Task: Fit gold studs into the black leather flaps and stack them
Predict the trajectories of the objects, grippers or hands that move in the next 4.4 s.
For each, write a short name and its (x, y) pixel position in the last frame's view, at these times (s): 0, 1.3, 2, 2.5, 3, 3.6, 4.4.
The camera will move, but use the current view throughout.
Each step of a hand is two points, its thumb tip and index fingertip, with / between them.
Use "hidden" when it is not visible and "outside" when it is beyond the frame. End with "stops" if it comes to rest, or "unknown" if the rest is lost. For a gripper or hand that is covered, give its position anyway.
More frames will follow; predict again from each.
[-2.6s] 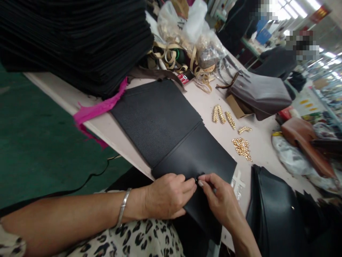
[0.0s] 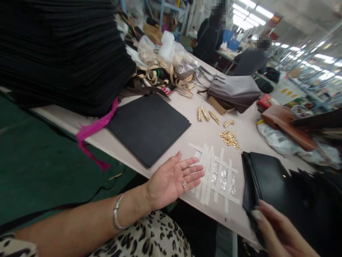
black leather flap: (150, 127) (147, 135) (147, 146) (164, 152) (179, 157) (179, 159) (181, 160)
left hand: (182, 152)/(199, 160) (105, 149)/(116, 143) (131, 143)/(140, 144) unknown

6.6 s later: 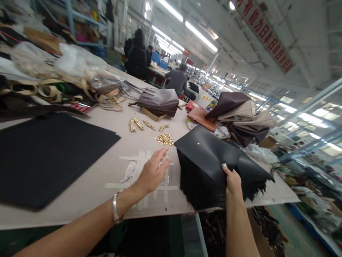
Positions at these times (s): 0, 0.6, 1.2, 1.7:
black leather flap: (208, 153) (203, 172) (206, 172) (208, 174)
small gold stud: (198, 143) (202, 154) stops
left hand: (168, 160)/(169, 150) (189, 162)/(184, 161) (202, 168)/(197, 165) (198, 160)/(197, 162)
right hand: (220, 164)/(221, 164) (227, 196)/(229, 197) (228, 208)/(231, 208) (228, 212)/(228, 210)

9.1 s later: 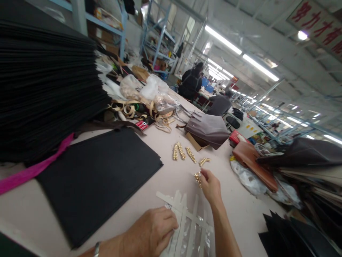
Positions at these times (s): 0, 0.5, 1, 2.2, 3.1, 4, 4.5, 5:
long strip of gold studs: (175, 151) (175, 151) hidden (184, 159) (187, 175) (177, 169) (176, 163) (176, 159)
strip of gold studs: (182, 151) (179, 149) hidden (193, 155) (191, 162) (184, 153) (183, 149) (185, 144)
right hand: (201, 175)/(199, 170) (178, 146)/(181, 146) unknown

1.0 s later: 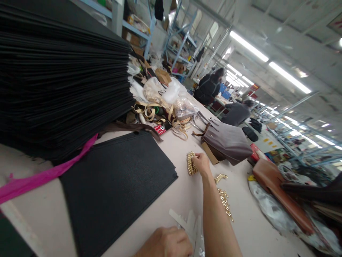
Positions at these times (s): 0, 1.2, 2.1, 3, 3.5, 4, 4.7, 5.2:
long strip of gold studs: hidden (206, 177) (212, 201) (194, 186) (190, 175) (189, 170) (190, 154) (185, 152)
strip of gold studs: hidden (217, 174) (222, 190) (206, 169) (200, 160) (202, 155) (219, 151) (223, 155)

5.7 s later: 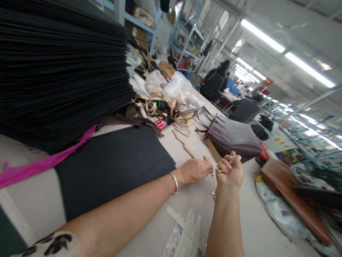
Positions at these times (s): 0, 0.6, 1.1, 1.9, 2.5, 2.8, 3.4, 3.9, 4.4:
strip of gold studs: (224, 165) (261, 209) outside outside outside outside outside outside outside
left hand: (213, 172)/(212, 174) (254, 194)/(257, 205) outside outside outside outside outside outside outside
right hand: (238, 152)/(234, 153) (275, 207)/(265, 195) outside/(232, 246) outside outside outside outside outside outside

